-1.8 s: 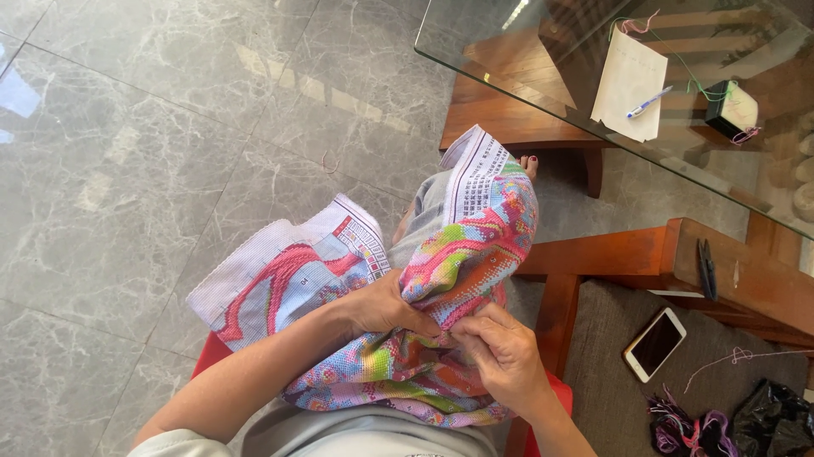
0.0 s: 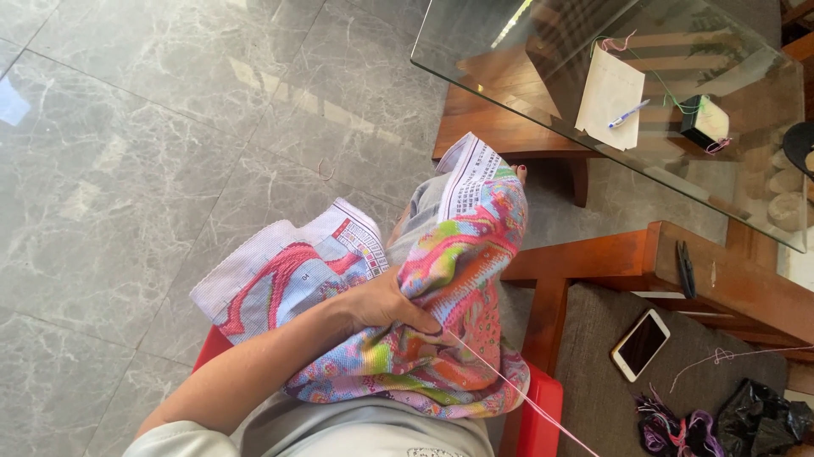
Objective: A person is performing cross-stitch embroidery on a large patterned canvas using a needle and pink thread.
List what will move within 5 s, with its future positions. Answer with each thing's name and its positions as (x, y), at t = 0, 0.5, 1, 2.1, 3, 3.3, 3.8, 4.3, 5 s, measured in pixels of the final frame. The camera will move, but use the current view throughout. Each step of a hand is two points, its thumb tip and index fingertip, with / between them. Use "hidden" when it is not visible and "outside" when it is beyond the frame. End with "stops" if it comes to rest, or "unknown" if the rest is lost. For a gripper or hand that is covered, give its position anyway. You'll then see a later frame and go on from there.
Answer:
needle with pink thread: hidden (464, 338) (442, 331) (442, 328) (447, 325) (434, 332) (524, 388) (495, 367) (442, 327)
left hand: (443, 336)/(457, 299) (430, 338)/(450, 301) (428, 336)/(441, 309) (429, 332)/(441, 307) (429, 327)/(448, 298) (433, 316)/(447, 294) (435, 315)/(449, 286) (433, 318)/(449, 290) (432, 331)/(449, 299)

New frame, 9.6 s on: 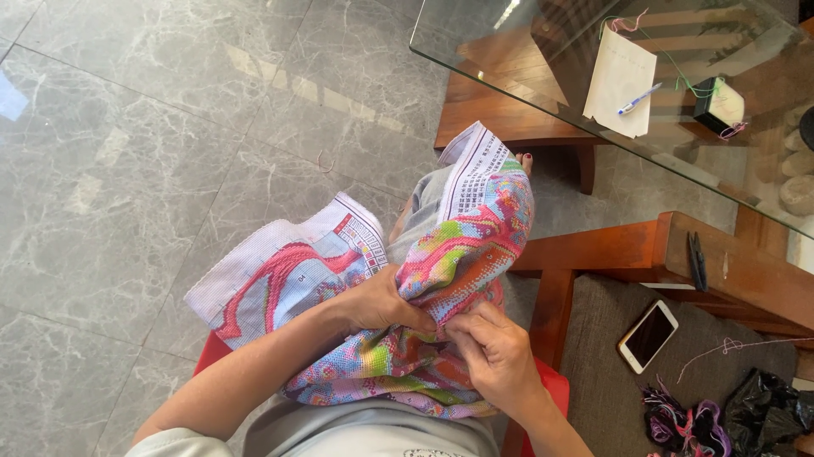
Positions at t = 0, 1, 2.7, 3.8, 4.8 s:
needle with pink thread: (444, 326) (451, 328) (582, 377) (452, 346) (446, 343)
left hand: (437, 332)/(445, 306) (437, 317)/(448, 294) (450, 355)/(466, 313) (447, 352)/(453, 315) (442, 335)/(445, 317)
right hand: (454, 330)/(447, 333) (455, 333)/(456, 324) outside/(593, 434) (471, 356)/(457, 344) (449, 351)/(451, 343)

